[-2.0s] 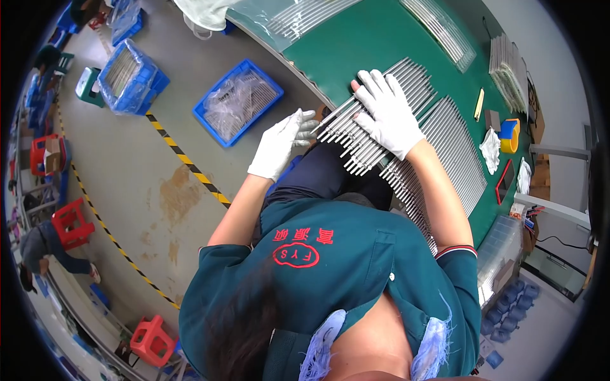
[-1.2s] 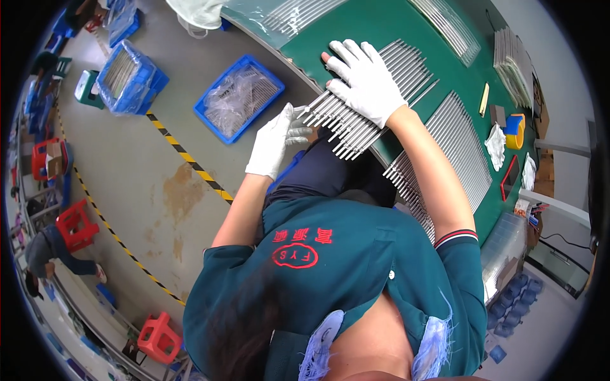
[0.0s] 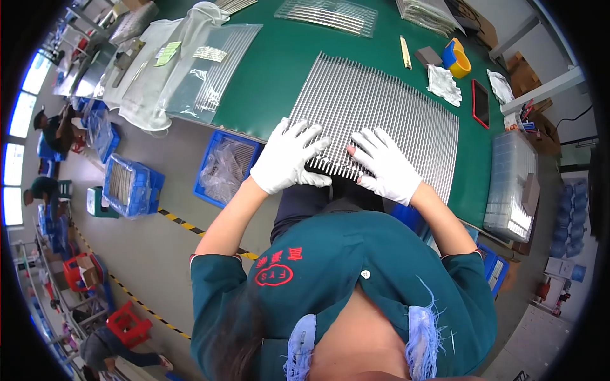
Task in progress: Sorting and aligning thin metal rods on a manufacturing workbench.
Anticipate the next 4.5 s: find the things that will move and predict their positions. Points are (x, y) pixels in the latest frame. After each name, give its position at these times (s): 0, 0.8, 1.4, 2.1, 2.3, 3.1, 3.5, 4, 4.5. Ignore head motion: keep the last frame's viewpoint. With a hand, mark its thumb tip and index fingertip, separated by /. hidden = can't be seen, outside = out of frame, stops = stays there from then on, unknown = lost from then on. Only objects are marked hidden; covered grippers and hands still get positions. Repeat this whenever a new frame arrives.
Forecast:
batch of thin metal rods: (374, 126) (372, 126) (379, 129) (365, 126) (365, 127) (352, 126) (357, 127) (361, 128) (365, 129)
left hand: (325, 181)/(325, 136) (241, 82)/(246, 70) (214, 73)/(217, 61) (288, 89)/(284, 69) (286, 86)/(277, 73) (296, 105)/(294, 84) (359, 197)/(360, 152) (385, 203)/(392, 168) (361, 203)/(378, 185)
right hand: (357, 179)/(351, 146) (363, 170)/(364, 133) (377, 171)/(379, 137) (346, 150)/(336, 121) (334, 145)/(326, 110) (363, 138)/(366, 109) (418, 146)/(423, 121) (415, 161)/(425, 139) (394, 152)/(403, 126)

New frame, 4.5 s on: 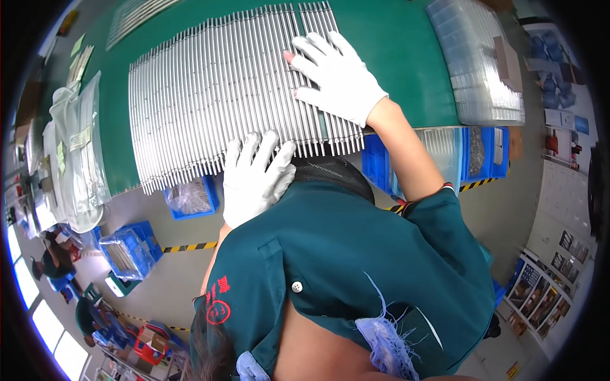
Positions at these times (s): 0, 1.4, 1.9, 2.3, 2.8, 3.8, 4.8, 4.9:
batch of thin metal rods: (243, 90) (235, 92) (236, 96) (226, 99) (218, 105) (230, 100) (206, 106) (205, 106)
left hand: (289, 169)/(292, 143) (268, 181)/(279, 170) (278, 173)/(291, 153) (274, 173)/(287, 155) (236, 178)/(252, 160) (247, 170)/(260, 155) (215, 176)/(227, 162) (214, 177)/(227, 163)
right hand: (297, 90)/(292, 53) (271, 95)/(252, 57) (286, 92)/(262, 59) (249, 100)/(230, 65) (281, 82)/(261, 50) (229, 106)/(207, 76) (162, 135)/(140, 115) (164, 135)/(142, 115)

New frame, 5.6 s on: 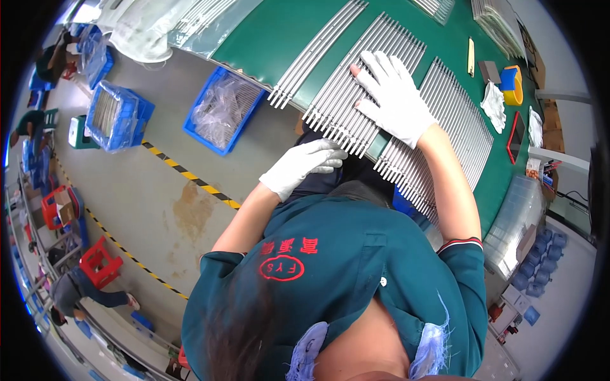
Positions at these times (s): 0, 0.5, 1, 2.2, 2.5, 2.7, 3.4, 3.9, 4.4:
batch of thin metal rods: (386, 103) (380, 97) (392, 104) (405, 115) (407, 114) (409, 116) (418, 121) (415, 125) (418, 128)
left hand: (329, 148)/(336, 146) (322, 142)/(330, 139) (300, 129)/(309, 119) (289, 93)/(308, 127) (314, 109)/(325, 144) (332, 128)/(339, 155) (289, 85)/(311, 105) (361, 61)/(342, 32) (381, 80)/(356, 42)
right hand: (358, 101)/(354, 66) (339, 86)/(338, 50) (315, 78)/(309, 39) (384, 187)/(404, 146) (367, 175)/(388, 134) (368, 171)/(386, 134) (417, 173)/(443, 141) (455, 177)/(469, 159) (448, 173)/(464, 152)

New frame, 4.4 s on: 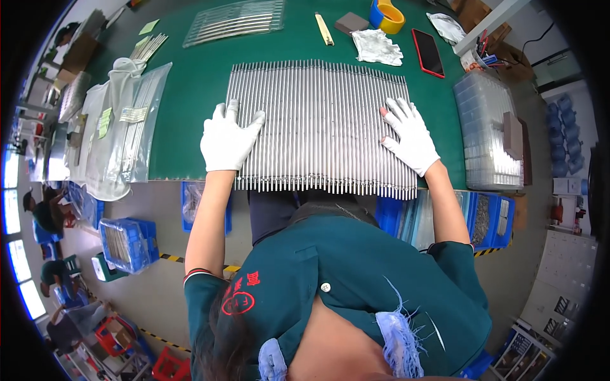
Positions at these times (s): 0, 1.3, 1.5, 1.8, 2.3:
left hand: (261, 116)/(230, 102) (260, 185)/(240, 150) (265, 195)/(245, 152) (267, 187)/(248, 148) (270, 195)/(251, 163)
right hand: (382, 138)/(383, 110) (308, 161)/(290, 130) (295, 140)/(281, 110) (265, 143)/(250, 116) (272, 160)/(253, 132)

